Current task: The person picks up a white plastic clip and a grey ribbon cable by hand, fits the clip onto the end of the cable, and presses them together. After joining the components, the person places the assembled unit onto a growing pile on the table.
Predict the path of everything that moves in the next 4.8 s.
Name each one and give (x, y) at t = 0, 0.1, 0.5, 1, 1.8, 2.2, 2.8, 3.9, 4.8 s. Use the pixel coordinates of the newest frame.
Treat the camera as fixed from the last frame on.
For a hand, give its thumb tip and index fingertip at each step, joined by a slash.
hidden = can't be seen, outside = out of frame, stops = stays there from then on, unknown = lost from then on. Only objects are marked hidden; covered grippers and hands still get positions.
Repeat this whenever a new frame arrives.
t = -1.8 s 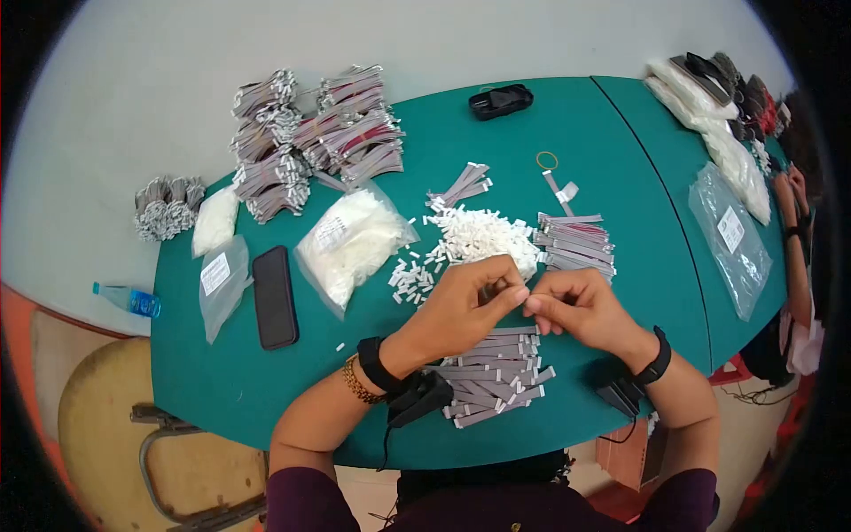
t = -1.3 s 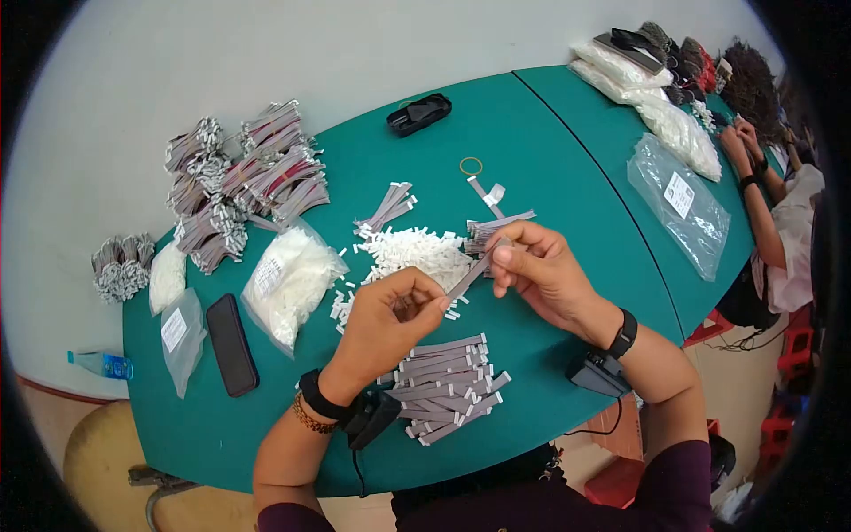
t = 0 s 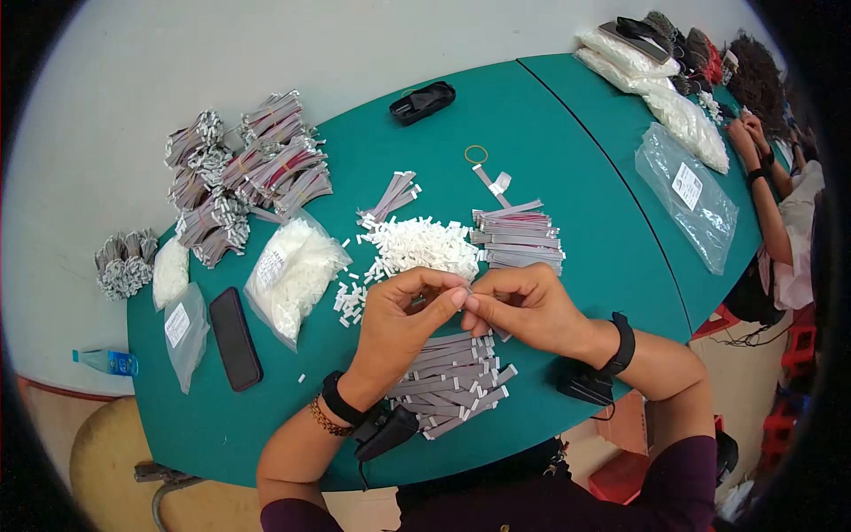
grey ribbon cable: (484, 313) (482, 312) (493, 321) (469, 292) (471, 295) (471, 293) (464, 294) (470, 287) (467, 298)
left hand: (459, 295)/(462, 291) (459, 295)/(462, 291) (459, 294)/(462, 289) (460, 293)/(462, 285) (460, 298)/(463, 290) (461, 298)/(465, 287) (457, 288)/(462, 289) (449, 314)/(447, 303) (450, 290)/(462, 283)

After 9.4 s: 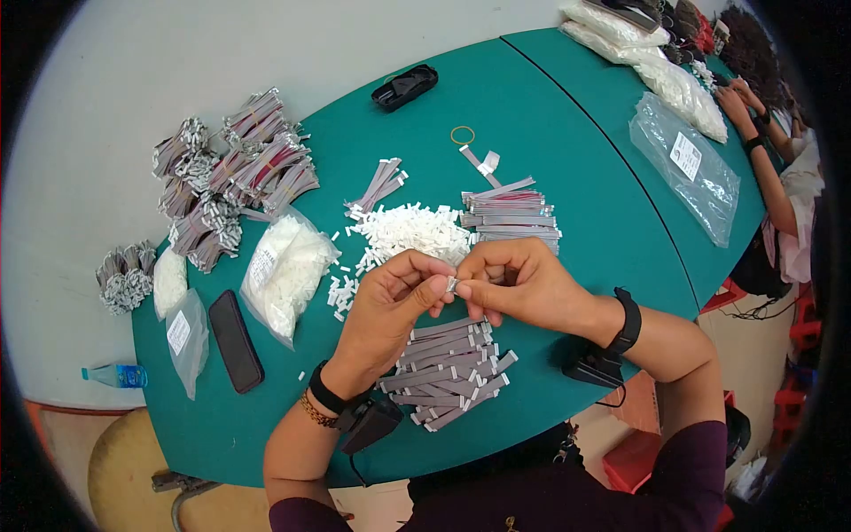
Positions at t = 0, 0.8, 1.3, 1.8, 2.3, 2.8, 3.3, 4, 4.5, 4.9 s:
left hand: (443, 281)/(451, 273) (447, 282)/(452, 275) (452, 287)/(455, 278) (447, 284)/(452, 277) (448, 284)/(454, 280) (449, 285)/(454, 281) (446, 286)/(454, 281) (447, 285)/(454, 284) (445, 289)/(453, 298) (448, 293)/(450, 301)

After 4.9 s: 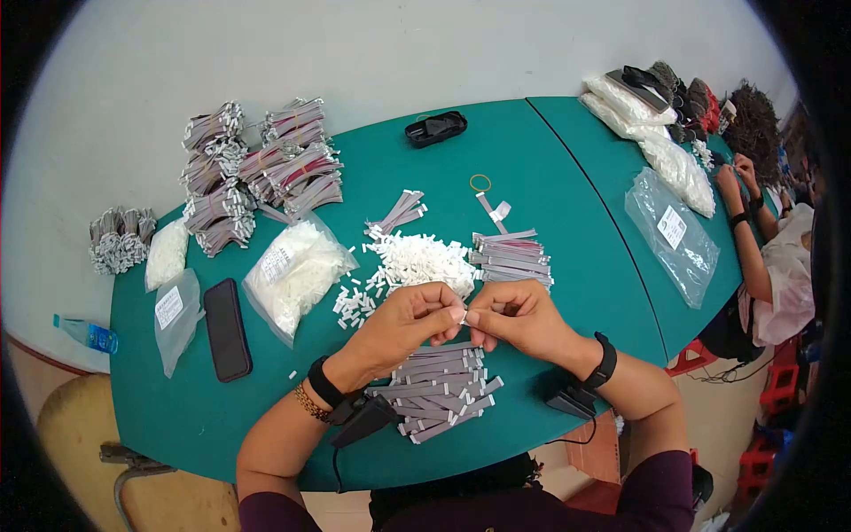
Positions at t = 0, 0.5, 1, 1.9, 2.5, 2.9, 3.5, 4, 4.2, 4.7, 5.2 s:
grey ribbon cable: (468, 317) (466, 315) (468, 320) (465, 325) (438, 348) stops
white plastic clip: (464, 317) (461, 312) (465, 317) (432, 336) (409, 348) (399, 349) hidden hidden hidden hidden hidden
left hand: (462, 312)/(460, 320) (458, 310)/(457, 315) (464, 314)/(461, 319) (467, 311)/(455, 335) (420, 326)/(394, 348) (431, 316)/(420, 322) (443, 339)/(441, 332) (451, 334)/(450, 328) (452, 325)/(450, 320) (450, 315)/(450, 312) (451, 313)/(452, 312)
right hand: (472, 315)/(473, 329) (472, 313)/(468, 324) (473, 322)/(475, 335) (470, 325)/(475, 340) (469, 350)/(471, 357) (489, 331)/(495, 325) (514, 271)/(516, 266) (514, 269)/(518, 268) (511, 271)/(516, 268) stops

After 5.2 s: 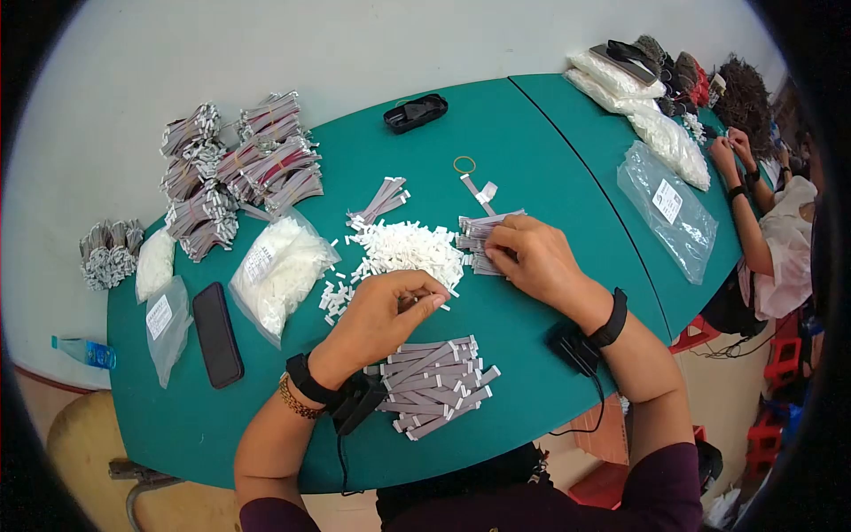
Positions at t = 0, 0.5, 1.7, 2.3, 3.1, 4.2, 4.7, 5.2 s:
grey ribbon cable: (479, 245) (487, 233) (472, 305) (471, 307) (469, 309) (468, 320) (472, 318) (468, 309)
left hand: (439, 302)/(440, 301) (442, 287)/(448, 269) (455, 293)/(452, 285) (449, 291)/(453, 287) (446, 290)/(453, 287) (449, 292)/(453, 291) stops
right hand: (496, 252)/(499, 247) (506, 234)/(509, 230) (467, 293)/(460, 300) (466, 293)/(458, 301) (463, 296)/(457, 305) stops

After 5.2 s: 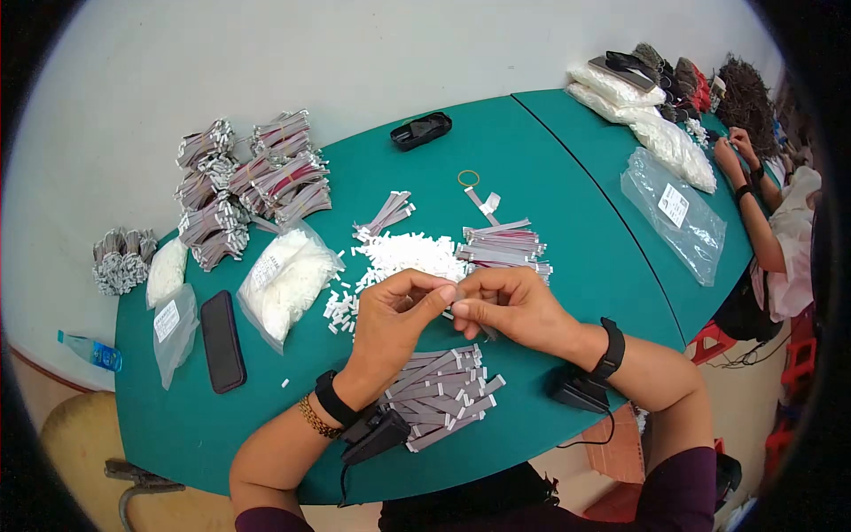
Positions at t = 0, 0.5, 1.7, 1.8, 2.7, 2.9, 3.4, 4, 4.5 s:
grey ribbon cable: (468, 310) (472, 294) (465, 288) (464, 290) (462, 293) (462, 296) (457, 302) stops
white plastic clip: hidden hidden (449, 316) (449, 316) (446, 291) (449, 295) (449, 299) stops
left hand: (451, 292)/(453, 289) (448, 287)/(456, 289) (439, 316)/(445, 303) (439, 321)/(447, 307) (437, 294)/(445, 283) (437, 294)/(447, 288) (439, 297)/(451, 288) (441, 297)/(455, 291) (442, 300)/(456, 293)

